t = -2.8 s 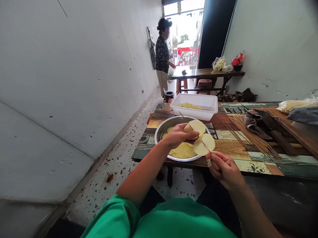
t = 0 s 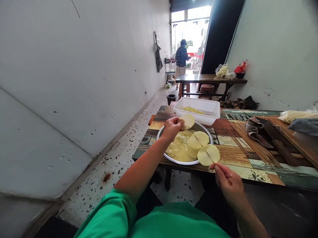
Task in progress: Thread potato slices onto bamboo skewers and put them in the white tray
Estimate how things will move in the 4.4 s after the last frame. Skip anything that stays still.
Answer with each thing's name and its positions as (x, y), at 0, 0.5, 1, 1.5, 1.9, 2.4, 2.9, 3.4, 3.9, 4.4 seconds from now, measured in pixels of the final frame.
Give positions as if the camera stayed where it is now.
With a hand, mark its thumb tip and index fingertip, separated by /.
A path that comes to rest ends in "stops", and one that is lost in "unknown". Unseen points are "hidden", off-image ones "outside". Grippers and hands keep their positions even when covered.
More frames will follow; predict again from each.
round potato slice: (187, 122) (188, 123) (190, 121) (190, 121) (191, 120) (190, 120) (194, 123) (196, 122) stops
left hand: (187, 121)/(183, 122) (186, 122)/(184, 122) (185, 121)/(186, 121) (188, 121)/(184, 121) (189, 121)/(185, 120) (188, 121)/(185, 119) (191, 123)/(188, 123) (194, 120)/(189, 122) stops

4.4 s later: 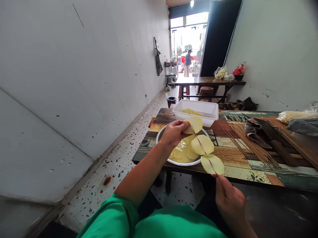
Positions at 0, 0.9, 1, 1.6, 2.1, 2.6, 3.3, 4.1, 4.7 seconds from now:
bamboo skewer with potato slices: (206, 154) (204, 152) (205, 153) (204, 154) (199, 153) (198, 153) (199, 151) (200, 145) (193, 142)
round potato slice: (194, 125) (193, 126) (193, 126) (197, 127) (188, 127) (186, 127) (188, 127) (190, 126) (183, 128)
left hand: (191, 121)/(186, 123) (193, 122)/(186, 125) (193, 122)/(186, 125) (194, 125)/(190, 128) (189, 120)/(185, 125) (192, 129)/(189, 124) (184, 123)/(180, 122) (191, 131)/(189, 129) (188, 132)/(191, 133)
right hand: (215, 178)/(213, 177) (214, 177)/(210, 174) (214, 178)/(211, 176) (214, 179)/(210, 182) (209, 175)/(203, 175) (210, 177)/(203, 174) (211, 180)/(206, 178) (213, 168)/(209, 172) (203, 161)/(202, 167)

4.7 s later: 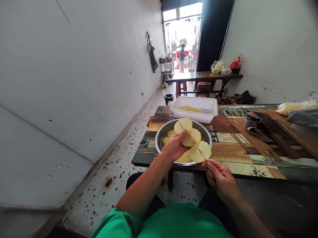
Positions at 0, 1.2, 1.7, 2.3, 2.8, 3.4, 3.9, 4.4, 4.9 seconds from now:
bamboo skewer with potato slices: (194, 141) (199, 134) (194, 138) (198, 136) (198, 109) (193, 109) stops
round potato slice: (183, 127) (192, 118) (183, 122) (185, 121) (185, 106) hidden hidden hidden hidden
bamboo skewer: hidden hidden hidden hidden hidden hidden hidden (269, 119) (231, 145)
left hand: (188, 131)/(191, 131) (209, 146)/(207, 149) (192, 128)/(195, 130) (196, 131)/(201, 132) (184, 139)/(186, 139) (189, 148)/(191, 150) (189, 153)/(187, 148) (186, 159)/(188, 147) (175, 153)/(174, 142)
right hand: (206, 161)/(204, 166) (210, 161)/(207, 165) (207, 164)/(204, 168) (213, 163)/(208, 167) (207, 110)/(208, 108) (229, 111)/(230, 114) (240, 139)/(242, 136) (259, 116)/(256, 120) (232, 156)/(230, 154)

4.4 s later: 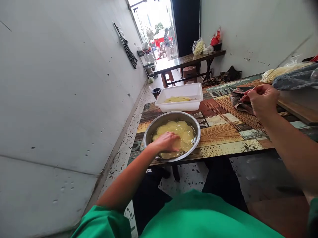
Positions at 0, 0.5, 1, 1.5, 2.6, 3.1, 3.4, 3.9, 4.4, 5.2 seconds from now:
bamboo skewer: (251, 91) (215, 129) (184, 145) (181, 147) (179, 143) (180, 142) (182, 142) (185, 144) (187, 144) (186, 141)
round potato slice: hidden hidden (170, 136) (166, 132) (168, 128) (167, 127) (169, 127) (167, 129) (170, 130) (171, 127)
left hand: (178, 152)/(179, 139) (167, 148)/(165, 137) (173, 140)/(167, 135) (165, 128)/(163, 128) (166, 127)/(162, 128) (164, 127)/(160, 128) (166, 128)/(162, 128) (167, 126)/(166, 127) (169, 126)/(169, 126) (168, 125)/(167, 125)
right hand: (241, 91)/(239, 96) (217, 141)/(216, 139) (197, 162)/(193, 160) (192, 164)/(189, 162) (193, 159)/(187, 159) (194, 162)/(189, 157) (197, 159)/(193, 162) (200, 162)/(196, 159) (202, 161)/(198, 161) (203, 160)/(199, 164)

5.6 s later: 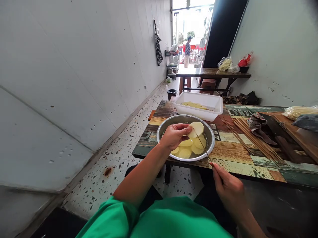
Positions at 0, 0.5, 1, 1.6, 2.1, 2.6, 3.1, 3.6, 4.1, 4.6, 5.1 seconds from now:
bamboo skewer: (202, 145) (202, 146) (201, 141) (206, 129) (205, 134) (197, 145) stops
round potato slice: (196, 130) (197, 130) (199, 133) (211, 142) (211, 150) (208, 161) (209, 161) (210, 161) (208, 160) (211, 162) (210, 163)
round potato slice: hidden hidden hidden hidden (188, 138) (180, 121) (183, 121) (185, 122) (184, 122) (185, 123) (187, 121)
left hand: (194, 128)/(191, 127) (195, 128)/(193, 127) (202, 135)/(199, 134) (199, 133)/(199, 133) (187, 141)/(187, 135) (183, 120)/(180, 119) (182, 120)/(183, 118) (184, 122)/(185, 120) (184, 118)/(181, 119) (185, 120)/(184, 120) (187, 120)/(186, 118)
right hand: (211, 170)/(210, 165) (210, 170)/(206, 169) (208, 159)/(203, 161) (213, 153)/(209, 154) (214, 160)/(211, 164) (214, 171)/(210, 175) (216, 172)/(211, 175) (216, 171)/(212, 174) (215, 171)/(211, 174) (216, 172)/(212, 173) (216, 173)/(213, 175)

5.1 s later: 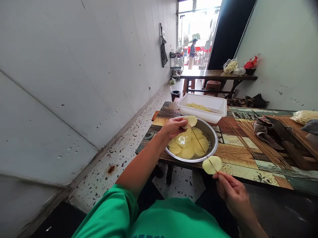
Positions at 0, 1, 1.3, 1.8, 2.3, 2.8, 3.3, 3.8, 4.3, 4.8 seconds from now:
bamboo skewer: (202, 147) (205, 147) (205, 148) (206, 150) (210, 150) (208, 154) (209, 151) (207, 141) (207, 140) (210, 143)
round potato slice: (212, 165) (214, 161) (214, 163) (217, 167) (220, 168) (219, 172) (219, 169) (216, 155) (214, 152) (215, 149)
round potato slice: (190, 122) (192, 124) (192, 125) (194, 127) (196, 125) (198, 128) (197, 127) (209, 140) (207, 138) (207, 137)
left hand: (190, 120)/(189, 119) (192, 121)/(190, 123) (192, 121)/(189, 124) (193, 122)/(192, 125) (195, 123)/(192, 124) (194, 125)/(196, 125) (197, 127)/(196, 131) (207, 137)/(206, 143) (206, 136)/(204, 140) (204, 133)/(202, 135)
right hand: (218, 175)/(216, 178) (219, 173)/(215, 171) (220, 175)/(217, 174) (220, 181)/(218, 178) (232, 185)/(227, 191) (221, 188)/(218, 184) (226, 182)/(221, 185) (221, 167)/(217, 171) (221, 161)/(217, 166) (222, 159)/(217, 162)

